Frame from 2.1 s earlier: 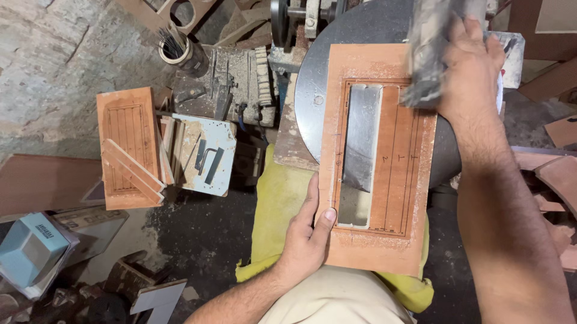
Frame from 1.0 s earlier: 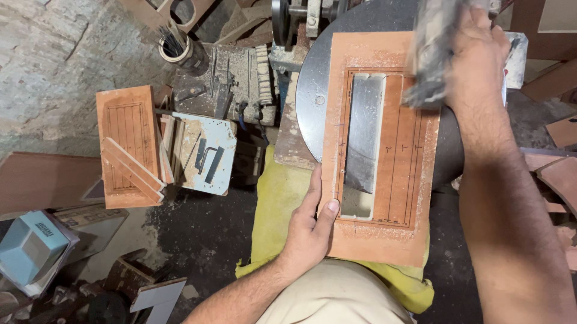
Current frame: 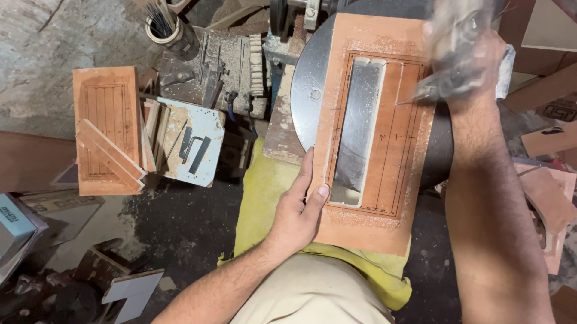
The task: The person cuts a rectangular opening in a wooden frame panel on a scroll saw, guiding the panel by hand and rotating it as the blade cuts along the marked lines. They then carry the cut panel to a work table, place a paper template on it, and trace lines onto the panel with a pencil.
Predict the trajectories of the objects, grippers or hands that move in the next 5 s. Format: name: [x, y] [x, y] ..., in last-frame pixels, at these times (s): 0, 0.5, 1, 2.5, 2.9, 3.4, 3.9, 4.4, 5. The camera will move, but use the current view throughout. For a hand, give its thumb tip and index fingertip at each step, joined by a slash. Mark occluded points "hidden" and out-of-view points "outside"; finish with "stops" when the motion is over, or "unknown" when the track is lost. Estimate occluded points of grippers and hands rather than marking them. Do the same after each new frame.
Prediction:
wooden frame panel with rectangular opening: [374, 133] [374, 128] [374, 123] [375, 109] [376, 106] [376, 101] [379, 95] [375, 105] [376, 100]
left hand: [324, 188]/[308, 152] [324, 182]/[308, 145] [326, 178]/[310, 141] [327, 163]/[312, 128] [327, 160]/[311, 130] [333, 161]/[326, 129] [336, 157]/[329, 121] [334, 166]/[327, 130] [341, 164]/[330, 126]
right hand: [455, 26]/[473, 10] [455, 34]/[454, 21] [459, 33]/[460, 20] [472, 27]/[464, 15] [465, 13]/[462, 6] outside/[454, 10] outside [426, 95]/[424, 70] [423, 103]/[430, 69]

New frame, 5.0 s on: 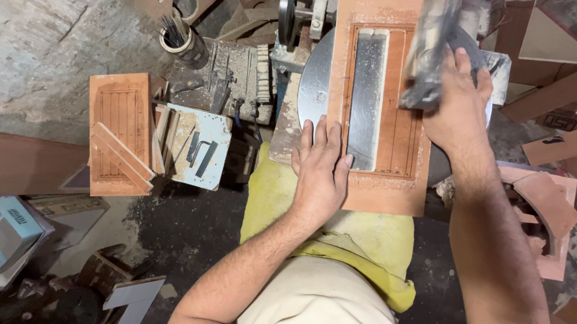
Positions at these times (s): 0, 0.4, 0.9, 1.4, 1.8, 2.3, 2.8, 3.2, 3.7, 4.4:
wooden frame panel with rectangular opening: [379, 102] [380, 103] [381, 99] [378, 96] [380, 93] [381, 89] [381, 85] [382, 81] [385, 75] [385, 70]
left hand: [347, 161]/[336, 125] [343, 160]/[335, 125] [343, 151]/[336, 117] [342, 149]/[336, 115] [343, 147]/[336, 113] [344, 143]/[337, 109] [344, 138]/[338, 105] [346, 134]/[339, 101] [348, 129]/[339, 95] [349, 122]/[340, 89]
right hand: [423, 105]/[430, 73] [423, 101]/[426, 77] [430, 102]/[425, 80] [420, 95]/[439, 62] [428, 95]/[435, 70] [426, 87]/[440, 64] [438, 77]/[454, 50] [419, 87]/[443, 44] [495, 38]/[470, 26] [444, 57]/[449, 35]

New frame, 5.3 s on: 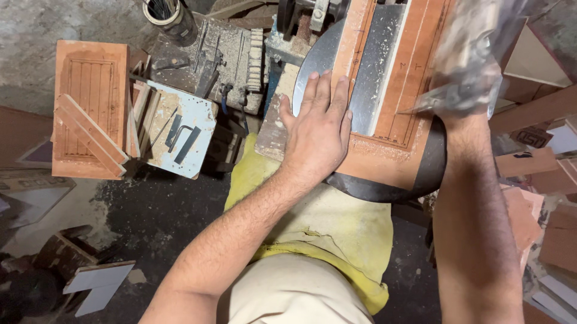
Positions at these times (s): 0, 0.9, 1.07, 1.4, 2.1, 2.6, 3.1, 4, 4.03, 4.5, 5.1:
wooden frame panel with rectangular opening: [390, 62] [392, 52] [392, 52] [392, 48] [393, 45] [392, 42] [397, 37] [392, 41] [391, 41] [374, 51] [348, 65]
left hand: [346, 116]/[343, 78] [348, 105]/[344, 69] [349, 105]/[345, 67] [350, 102]/[346, 64] [352, 96]/[349, 58] [353, 92]/[350, 53] [352, 93]/[350, 54] [354, 96]/[347, 57] [353, 97]/[346, 58] [345, 111]/[339, 72] [371, 104]/[403, 53]
right hand: [462, 45]/[462, 31] [464, 38]/[466, 24] [466, 35]/[463, 22] [476, 23]/[465, 22] [477, 23]/[471, 16] [470, 37]/[469, 27] [447, 73]/[453, 58] [402, 146]/[418, 129] [403, 145]/[417, 130] [412, 140]/[422, 118] [428, 132]/[425, 116]

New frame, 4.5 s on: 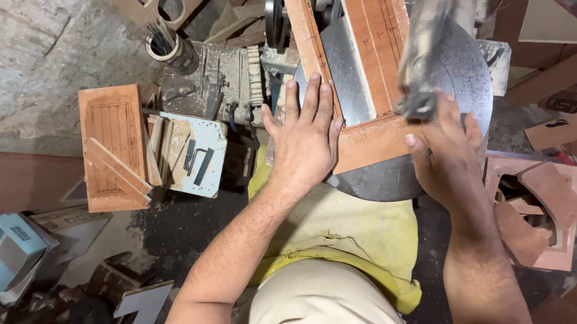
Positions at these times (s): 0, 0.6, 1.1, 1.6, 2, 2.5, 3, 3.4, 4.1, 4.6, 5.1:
wooden frame panel with rectangular opening: [356, 59] [333, 76] [322, 91] [322, 111] [323, 115] [324, 113] [322, 114] [321, 112] [320, 112] [319, 116] [318, 125]
left hand: [337, 121]/[325, 85] [362, 110]/[383, 57] [360, 124]/[394, 73] [366, 128]/[379, 73] [367, 129]/[376, 74] [367, 129]/[376, 73] [369, 127]/[373, 72] [368, 126]/[372, 71] [366, 125]/[374, 70] [367, 125]/[369, 70] [369, 128]/[361, 76]
right hand: [410, 138]/[417, 115] [426, 127]/[420, 111] [435, 113]/[416, 93] [437, 107]/[418, 86] [427, 108]/[411, 108] [425, 127]/[428, 96] [423, 136]/[426, 111] [425, 130]/[427, 103] [421, 130]/[421, 125] [423, 124]/[420, 102] [423, 122]/[418, 108]

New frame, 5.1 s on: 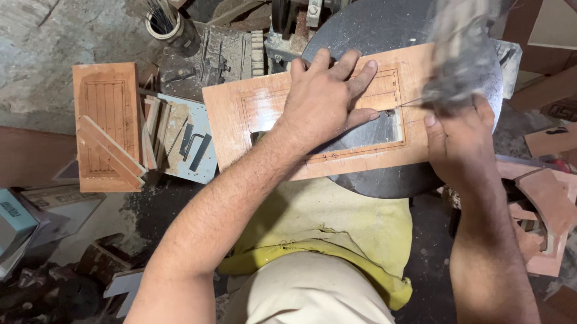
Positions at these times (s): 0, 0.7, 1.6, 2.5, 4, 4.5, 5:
wooden frame panel with rectangular opening: [321, 115] [329, 131] [333, 135] [329, 106] [344, 108] [332, 116] [346, 110]
narrow wooden strip: hidden hidden hidden [315, 109] [129, 125] [100, 133] [115, 135]
left hand: [374, 121]/[370, 66] [377, 127]/[362, 76] [378, 128]/[359, 80] [371, 118]/[356, 66] [102, 126]/[96, 130] [99, 138]/[76, 146] [194, 88]/[183, 70]
right hand: [430, 118]/[427, 103] [433, 115]/[428, 90] [441, 114]/[428, 103] [448, 101]/[441, 92] [396, 164]/[391, 156] [352, 204]/[348, 199] [454, 94]/[449, 91]

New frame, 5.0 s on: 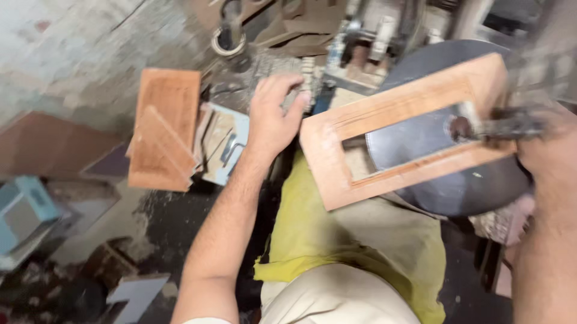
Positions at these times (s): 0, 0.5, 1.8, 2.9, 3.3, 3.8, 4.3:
wooden frame panel with rectangular opening: [408, 133] [423, 141] [485, 128] [479, 82] stops
left hand: [305, 97]/[301, 81] [463, 112]/[486, 72] [421, 197]/[407, 176] [452, 165]/[470, 102] [454, 162]/[470, 100] [456, 162]/[470, 100] [459, 163]/[469, 99]
right hand: [519, 128]/[514, 125] [523, 100]/[516, 85] [543, 178]/[560, 162] [447, 185]/[508, 150] [449, 181]/[511, 144] [449, 183]/[508, 142] [455, 183]/[512, 137]

